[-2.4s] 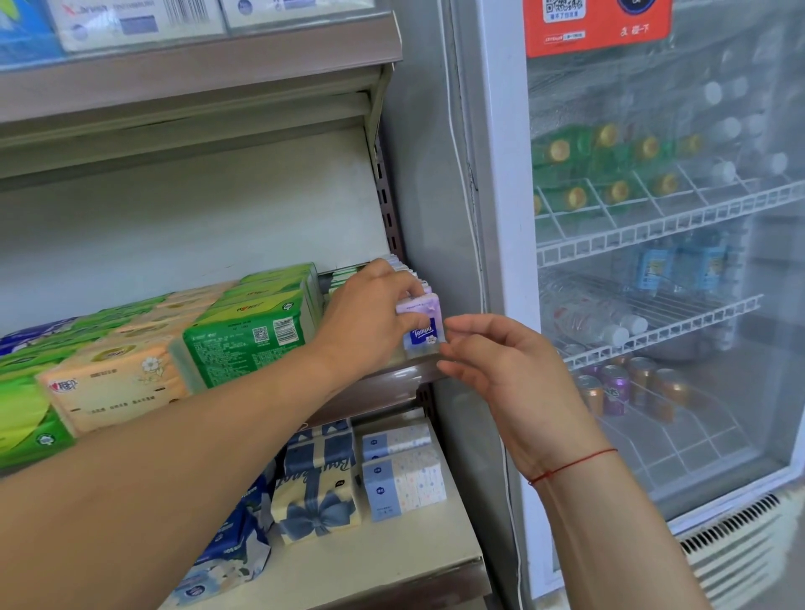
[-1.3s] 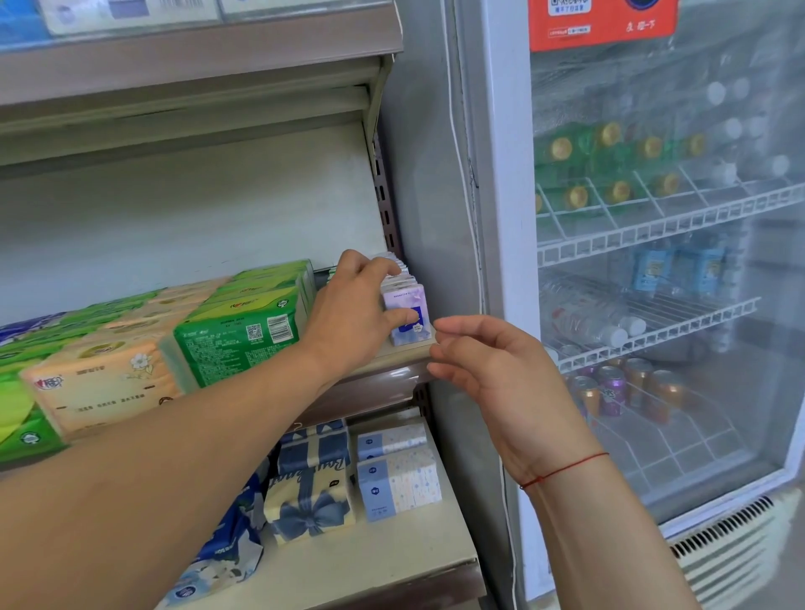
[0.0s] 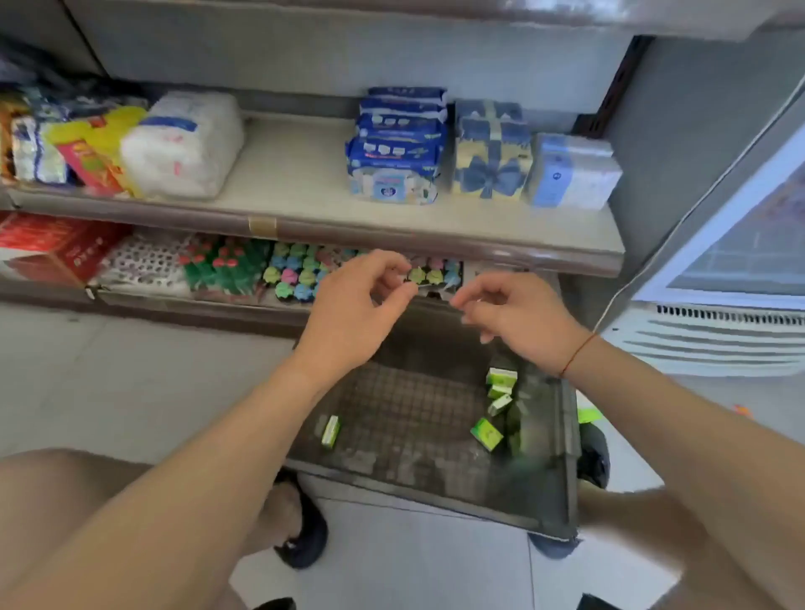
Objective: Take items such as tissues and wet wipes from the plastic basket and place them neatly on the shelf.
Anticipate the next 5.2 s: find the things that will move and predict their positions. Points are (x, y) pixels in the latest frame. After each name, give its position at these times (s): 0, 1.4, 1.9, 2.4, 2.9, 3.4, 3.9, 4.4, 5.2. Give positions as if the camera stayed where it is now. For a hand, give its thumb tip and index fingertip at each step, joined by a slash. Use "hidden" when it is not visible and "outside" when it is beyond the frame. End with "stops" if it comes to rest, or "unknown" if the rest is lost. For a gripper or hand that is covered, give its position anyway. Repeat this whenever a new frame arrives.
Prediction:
green pocket tissue pack: (331, 431) hidden (383, 411) (442, 276) outside outside outside outside outside
green pocket tissue pack: (487, 434) (446, 453) (422, 422) (493, 296) (764, 12) outside outside outside outside
left hand: (412, 287)/(409, 274) (353, 435)/(346, 439) (386, 412)/(388, 398) (439, 281)/(444, 264) (630, 15)/outside outside outside outside outside
right hand: (470, 309)/(456, 309) (448, 465)/(454, 441) (419, 427)/(421, 411) (487, 302)/(495, 288) (699, 81)/(707, 30) outside outside outside outside

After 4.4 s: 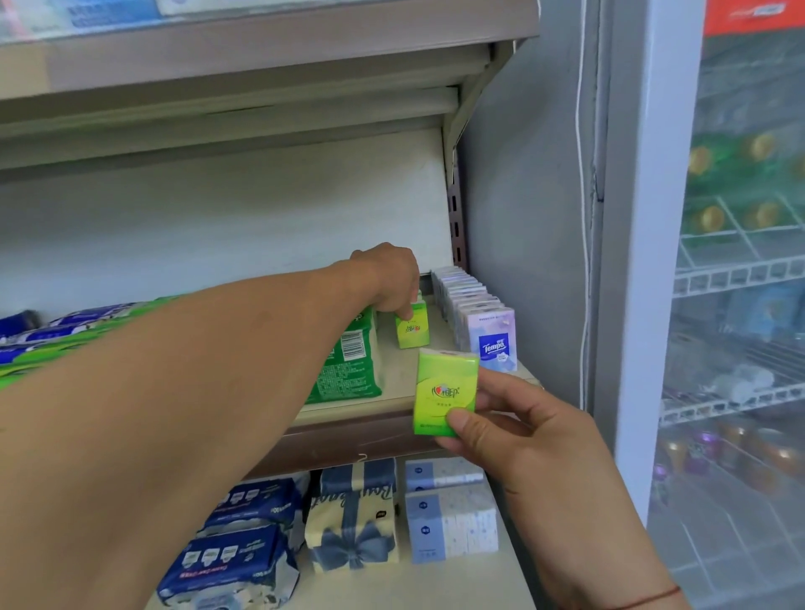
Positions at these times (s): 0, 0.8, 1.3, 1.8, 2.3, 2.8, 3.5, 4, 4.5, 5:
green pocket tissue pack: (411, 325) (419, 345) hidden hidden hidden hidden hidden hidden hidden hidden
green pocket tissue pack: (445, 394) (497, 405) (500, 424) (421, 325) (418, 333) (418, 333) (419, 318) (419, 318) hidden hidden
left hand: (413, 319)/(409, 295) (487, 294)/(460, 328) (493, 393)/(481, 384) (421, 308)/(412, 297) (416, 318)/(407, 306) (421, 322)/(403, 304) (150, 467)/(151, 448) outside outside outside
right hand: (454, 420)/(455, 373) (517, 428)/(510, 375) (533, 474)/(539, 408) (506, 422)/(497, 391) (491, 410)/(485, 383) (488, 412)/(484, 387) (301, 553)/(284, 521) outside outside outside

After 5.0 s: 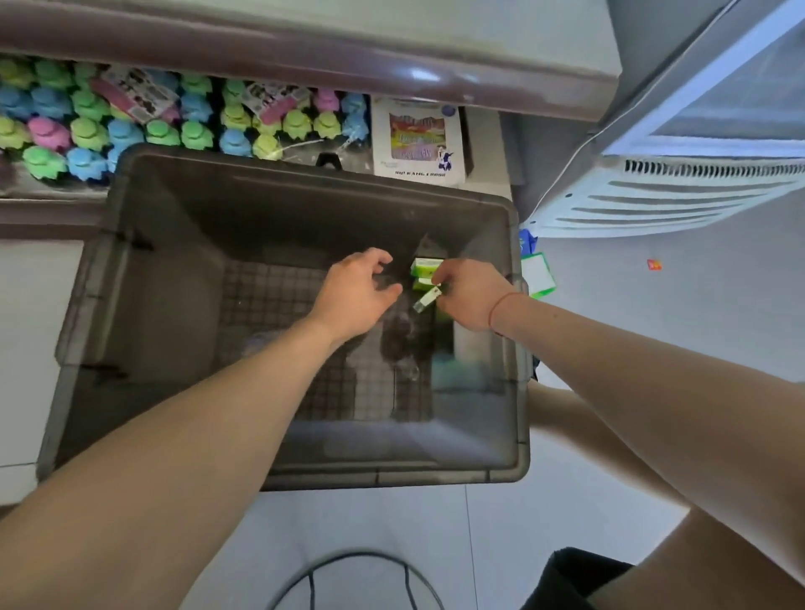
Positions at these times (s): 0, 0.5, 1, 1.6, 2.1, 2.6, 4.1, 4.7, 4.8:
green pocket tissue pack: (424, 283) hidden hidden (409, 316) (367, 300) (367, 240) hidden hidden hidden
green pocket tissue pack: (426, 268) (418, 272) (415, 291) (419, 285) (404, 280) (473, 225) hidden hidden hidden
left hand: (401, 287)/(391, 260) (415, 300)/(411, 284) (421, 313)/(415, 284) (414, 327)/(412, 306) (369, 306)/(362, 292) (374, 232)/(368, 203) unknown
right hand: (437, 298)/(438, 282) (426, 282)/(429, 269) (420, 310)/(426, 286) (422, 290)/(433, 285) (400, 284)/(408, 272) (456, 220)/(444, 179) unknown

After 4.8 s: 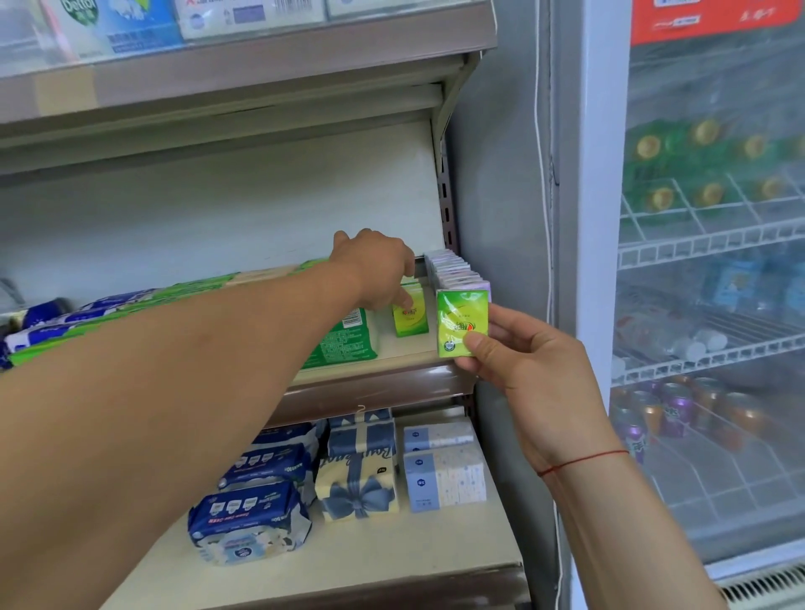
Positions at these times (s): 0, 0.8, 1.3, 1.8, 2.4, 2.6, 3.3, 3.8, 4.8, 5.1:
green pocket tissue pack: (463, 322) (418, 362) (404, 322) stops
left hand: (415, 302)/(408, 272) (412, 340)/(416, 323) (400, 301)/(399, 289) (404, 299)/(403, 290) (403, 285)/(397, 271) (380, 296)/(374, 296) outside outside outside outside
right hand: (470, 337)/(469, 306) (434, 382)/(436, 342) (502, 359)/(498, 345) (490, 360)/(484, 347) (467, 367)/(460, 352) (451, 380)/(444, 363) outside outside outside outside

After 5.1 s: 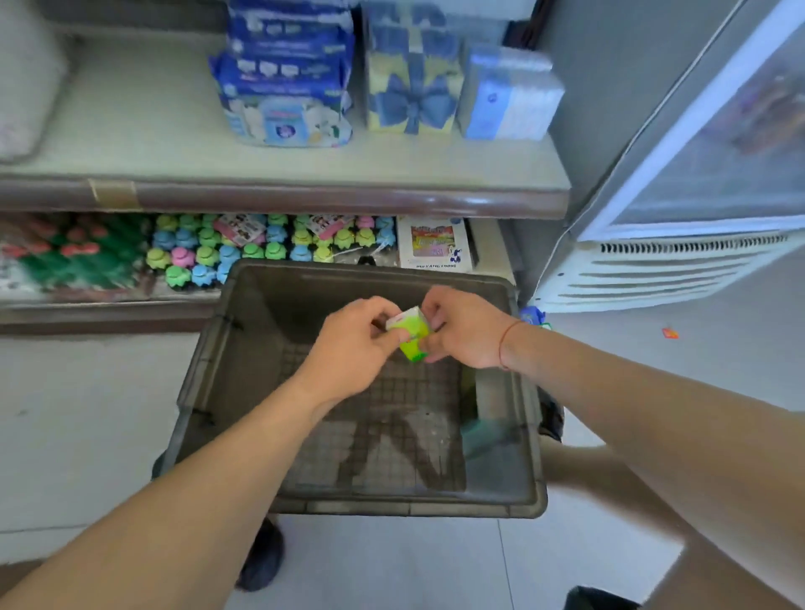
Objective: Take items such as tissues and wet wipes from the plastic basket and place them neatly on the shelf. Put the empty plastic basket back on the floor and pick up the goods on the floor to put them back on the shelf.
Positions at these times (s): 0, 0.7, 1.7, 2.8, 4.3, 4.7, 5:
green pocket tissue pack: (410, 333) outside outside hidden hidden hidden hidden
left hand: (406, 334)/(405, 323) outside outside unknown
right hand: (424, 349)/(427, 325) outside outside outside (473, 339)/(458, 331) (492, 298)/(462, 329) (529, 303)/(509, 331)

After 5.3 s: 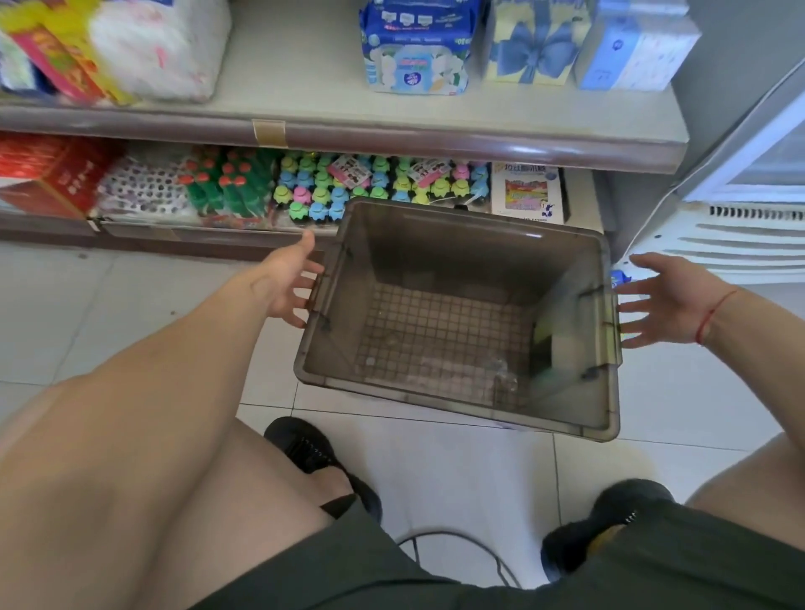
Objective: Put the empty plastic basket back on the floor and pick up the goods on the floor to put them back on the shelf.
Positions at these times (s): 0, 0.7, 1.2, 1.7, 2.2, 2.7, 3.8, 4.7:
gray translucent plastic basket: (459, 323) (497, 330) (764, 376) outside outside outside outside outside
left hand: (314, 230)/(327, 274) (354, 206)/(356, 269) (654, 186)/(622, 250) outside outside outside outside (694, 326)/(680, 308)
right hand: (622, 263)/(608, 289) (724, 261)/(707, 285) outside outside outside outside outside (745, 332)/(729, 328)

